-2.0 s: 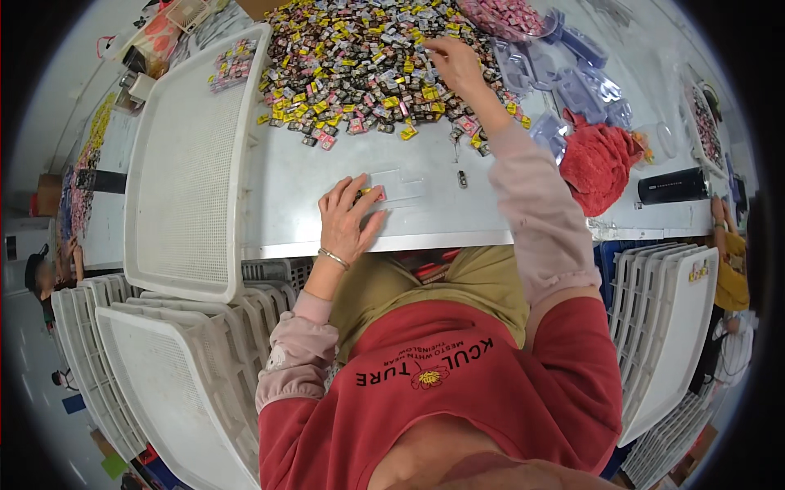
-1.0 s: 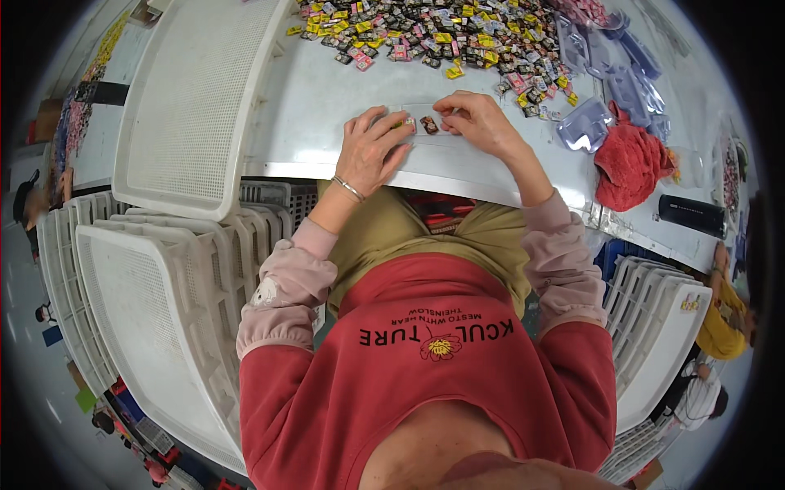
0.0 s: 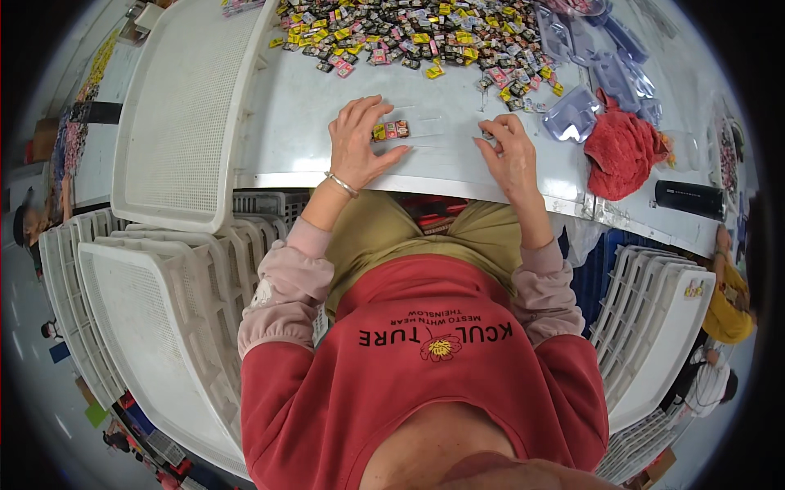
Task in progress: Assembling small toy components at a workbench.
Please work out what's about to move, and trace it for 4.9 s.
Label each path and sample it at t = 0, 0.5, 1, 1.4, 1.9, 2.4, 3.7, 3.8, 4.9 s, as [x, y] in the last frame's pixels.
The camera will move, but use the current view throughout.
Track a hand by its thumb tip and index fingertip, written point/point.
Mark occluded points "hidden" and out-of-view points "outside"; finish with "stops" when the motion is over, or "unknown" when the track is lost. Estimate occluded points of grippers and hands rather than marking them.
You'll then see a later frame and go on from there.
pink mini eraser: hidden hidden hidden hidden [492, 73] [423, 101] [486, 113] stops
black mini eraser: [487, 135] [512, 120] stops
left hand: [403, 148]/[389, 108] [401, 145]/[389, 119] [403, 146]/[394, 123] [403, 145]/[394, 122] [398, 146]/[386, 105] [400, 111]/[399, 99] [357, 132]/[364, 109] [348, 130]/[354, 108] [395, 148]/[394, 115]
right hand: [481, 139]/[483, 126] [411, 124]/[396, 111] [406, 121]/[409, 116] [411, 127]/[406, 122] [501, 76]/[502, 67] [431, 106]/[425, 86] [510, 47]/[507, 39] [504, 45]/[501, 36] [417, 116]/[419, 107]

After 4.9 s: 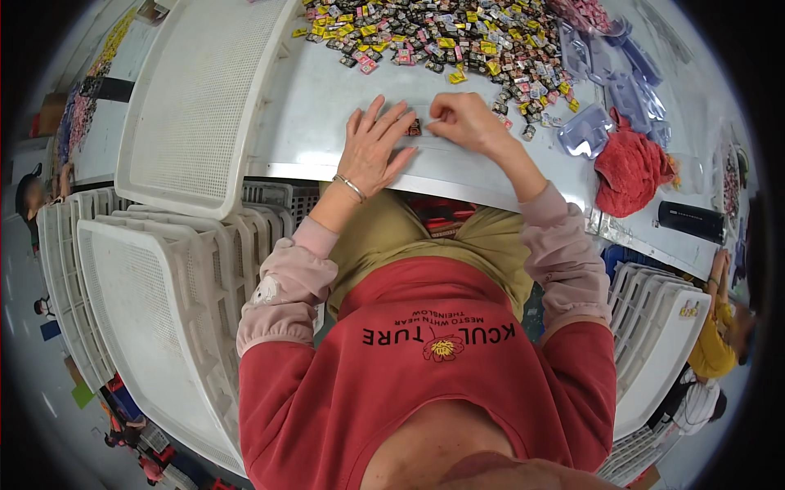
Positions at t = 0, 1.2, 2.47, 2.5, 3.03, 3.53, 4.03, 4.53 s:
blue and white mini eraser: [428, 121] [422, 131] [431, 109] [432, 107] [439, 97] [437, 99] [439, 102] [444, 101]
left hand: [411, 149]/[413, 117] [399, 148]/[408, 131] stops
right hand: [435, 119]/[438, 110] [440, 128]/[435, 122] [442, 108]/[436, 102] [444, 107]/[437, 101] [445, 111]/[435, 80] [441, 119]/[432, 80] [442, 122]/[432, 81] [450, 110]/[433, 77]

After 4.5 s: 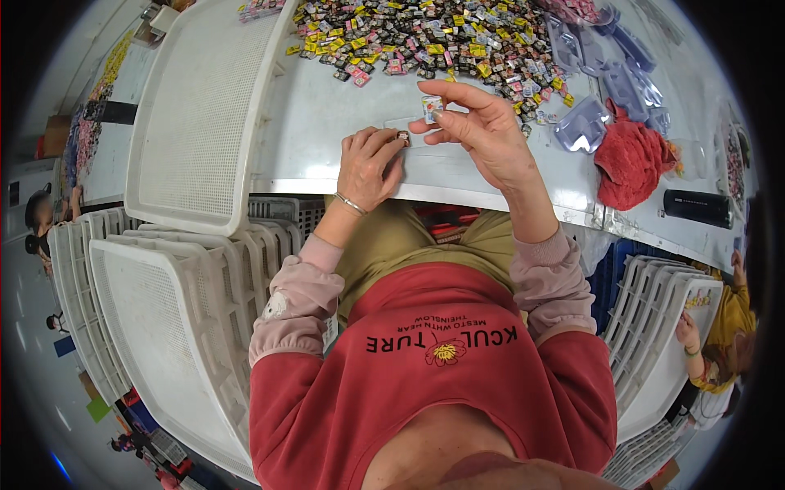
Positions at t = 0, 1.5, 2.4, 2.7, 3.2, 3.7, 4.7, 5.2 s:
blue and white mini eraser: [433, 109] [453, 129] [437, 130] [428, 127] [439, 129] [440, 122] [441, 117] [429, 111]
left hand: [398, 159]/[404, 140] [426, 137]/[440, 120] [361, 160]/[362, 147] [380, 158]/[380, 143] [399, 164]/[394, 140] [403, 163]/[399, 140] [397, 162]/[393, 134] [385, 159]/[382, 135]
right hand: [439, 117]/[421, 85] [475, 128]/[453, 100] [443, 126]/[432, 114] [433, 124]/[425, 111] [442, 133]/[431, 118] [441, 120]/[441, 108] [444, 116]/[439, 106] [432, 122]/[428, 96]

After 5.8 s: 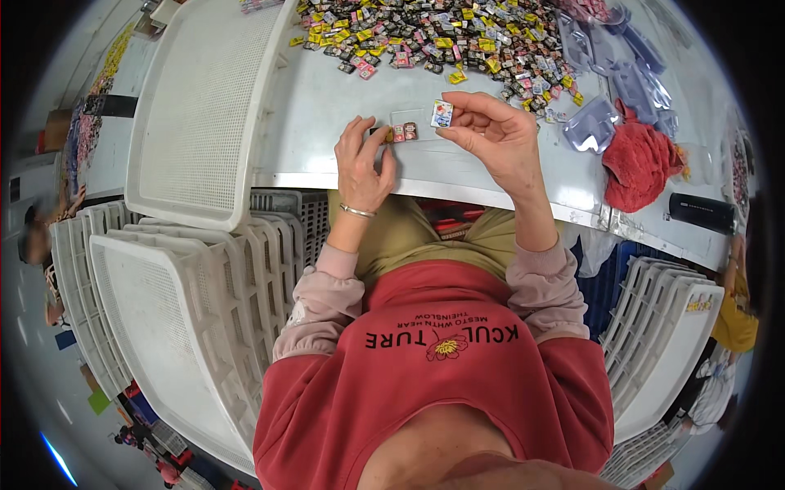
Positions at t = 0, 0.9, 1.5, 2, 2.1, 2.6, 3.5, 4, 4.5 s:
blue and white mini eraser: [442, 114] [415, 131] [421, 129] stops
pink mini eraser: hidden [505, 119] [504, 115] [434, 125] [434, 128] [434, 131] [432, 132] [433, 129] [466, 112]
left hand: [386, 150]/[386, 128] [409, 167]/[412, 136] [329, 134]/[327, 111] [420, 158]/[432, 137] [418, 157]/[430, 138] [411, 161]/[429, 139] [408, 163]/[425, 140] [408, 160]/[424, 138] [330, 126]/[338, 110]
right hand: [443, 134]/[442, 97] [425, 144]/[421, 119] [510, 119]/[508, 107] [444, 131]/[442, 120] [446, 135]/[443, 124] [445, 134]/[440, 126] [446, 129]/[439, 119] [435, 127]/[429, 109] [466, 111]/[464, 99]

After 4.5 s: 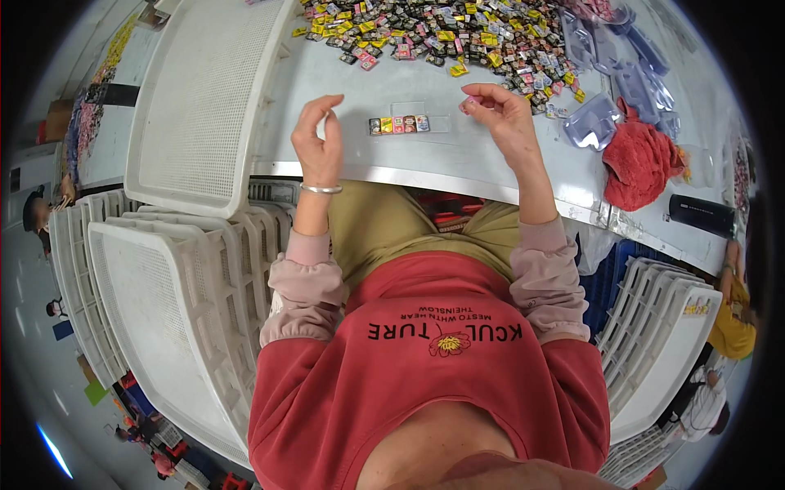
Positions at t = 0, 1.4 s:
pink mini eraser: [467, 105] [436, 125]
left hand: [331, 116]/[339, 100] [415, 155]/[429, 136]
right hand: [467, 104]/[465, 92] [439, 117]/[435, 113]

